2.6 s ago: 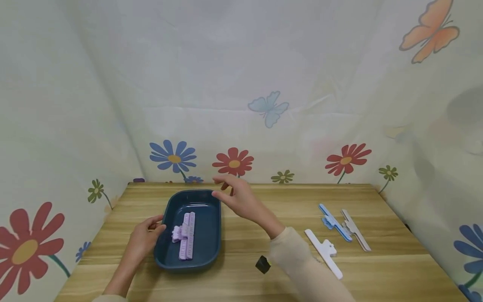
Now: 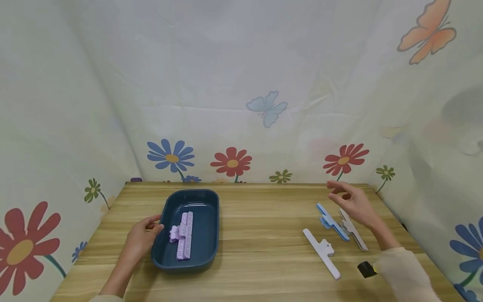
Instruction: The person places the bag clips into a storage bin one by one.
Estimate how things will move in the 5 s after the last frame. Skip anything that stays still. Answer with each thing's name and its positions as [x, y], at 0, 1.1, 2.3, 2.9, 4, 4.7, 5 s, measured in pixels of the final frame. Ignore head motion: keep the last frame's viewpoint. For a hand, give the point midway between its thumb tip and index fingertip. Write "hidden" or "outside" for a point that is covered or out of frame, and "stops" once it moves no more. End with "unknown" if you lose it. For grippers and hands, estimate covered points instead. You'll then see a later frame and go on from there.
right hand: [321, 188] [322, 191] [318, 214] [316, 220] [318, 218] [319, 211] [321, 205]

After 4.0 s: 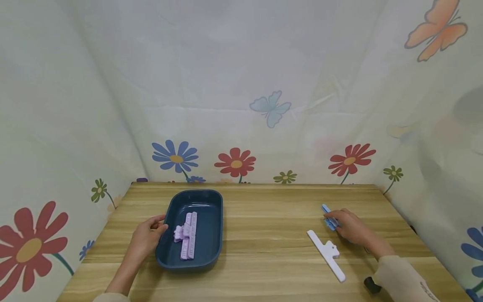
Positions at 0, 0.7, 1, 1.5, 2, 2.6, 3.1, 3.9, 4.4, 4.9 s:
blue bag clip: [336, 223] [335, 220] [337, 216] [339, 208] [341, 203] [333, 200] [316, 196] [289, 195] [271, 195] [250, 196]
right hand: [323, 219] [324, 212] [326, 206] [329, 198] [331, 193] [323, 191] [308, 187] [282, 186] [263, 186] [243, 187]

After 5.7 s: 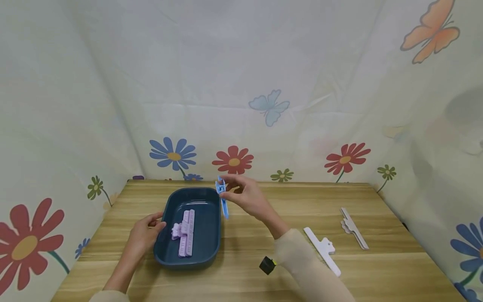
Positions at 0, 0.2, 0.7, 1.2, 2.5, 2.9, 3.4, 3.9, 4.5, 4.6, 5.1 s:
blue bag clip: [223, 196] [217, 197] [202, 198] [194, 197] [194, 223] [196, 225] [198, 231] stops
right hand: [216, 186] [210, 187] [197, 189] [190, 185] [187, 211] [187, 215] [188, 218] [189, 216] [186, 202] [185, 198] [184, 185]

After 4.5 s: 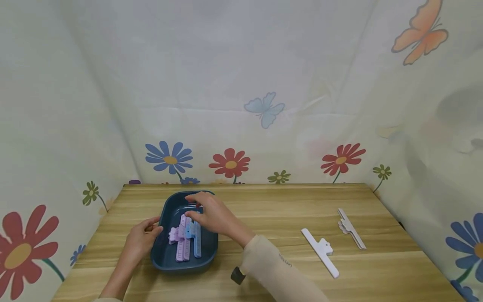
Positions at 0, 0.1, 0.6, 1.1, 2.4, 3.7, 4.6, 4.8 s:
right hand: [182, 205] [182, 202] [180, 188] [195, 185] [251, 181] [302, 190] [335, 197] [339, 198]

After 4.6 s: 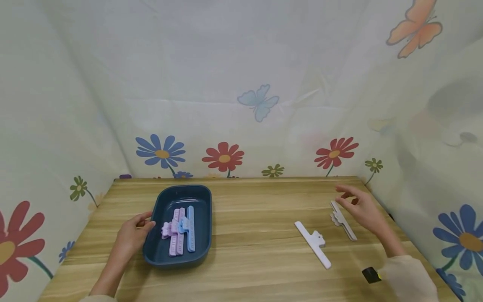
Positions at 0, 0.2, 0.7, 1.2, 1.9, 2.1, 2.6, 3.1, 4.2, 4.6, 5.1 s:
right hand: [328, 192] [332, 193] [335, 194] [333, 200] [329, 209] [328, 211] [328, 215] [327, 217] [327, 216] [328, 214] [334, 203]

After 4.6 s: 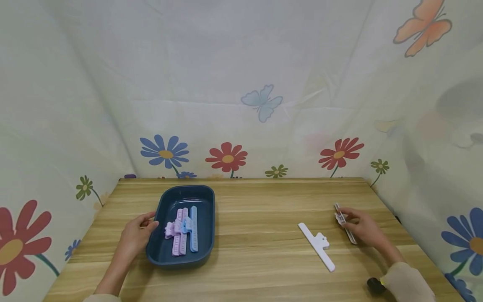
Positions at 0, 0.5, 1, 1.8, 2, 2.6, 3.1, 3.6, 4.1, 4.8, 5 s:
beige bag clip: [345, 222] [348, 214] [355, 204] [362, 189] [363, 186] [361, 181] [349, 178] [328, 175] [306, 173] [273, 173] [263, 173]
right hand: [332, 215] [339, 205] [345, 195] [353, 180] [354, 177] [354, 172] [342, 170] [321, 167] [299, 164] [266, 165] [257, 166]

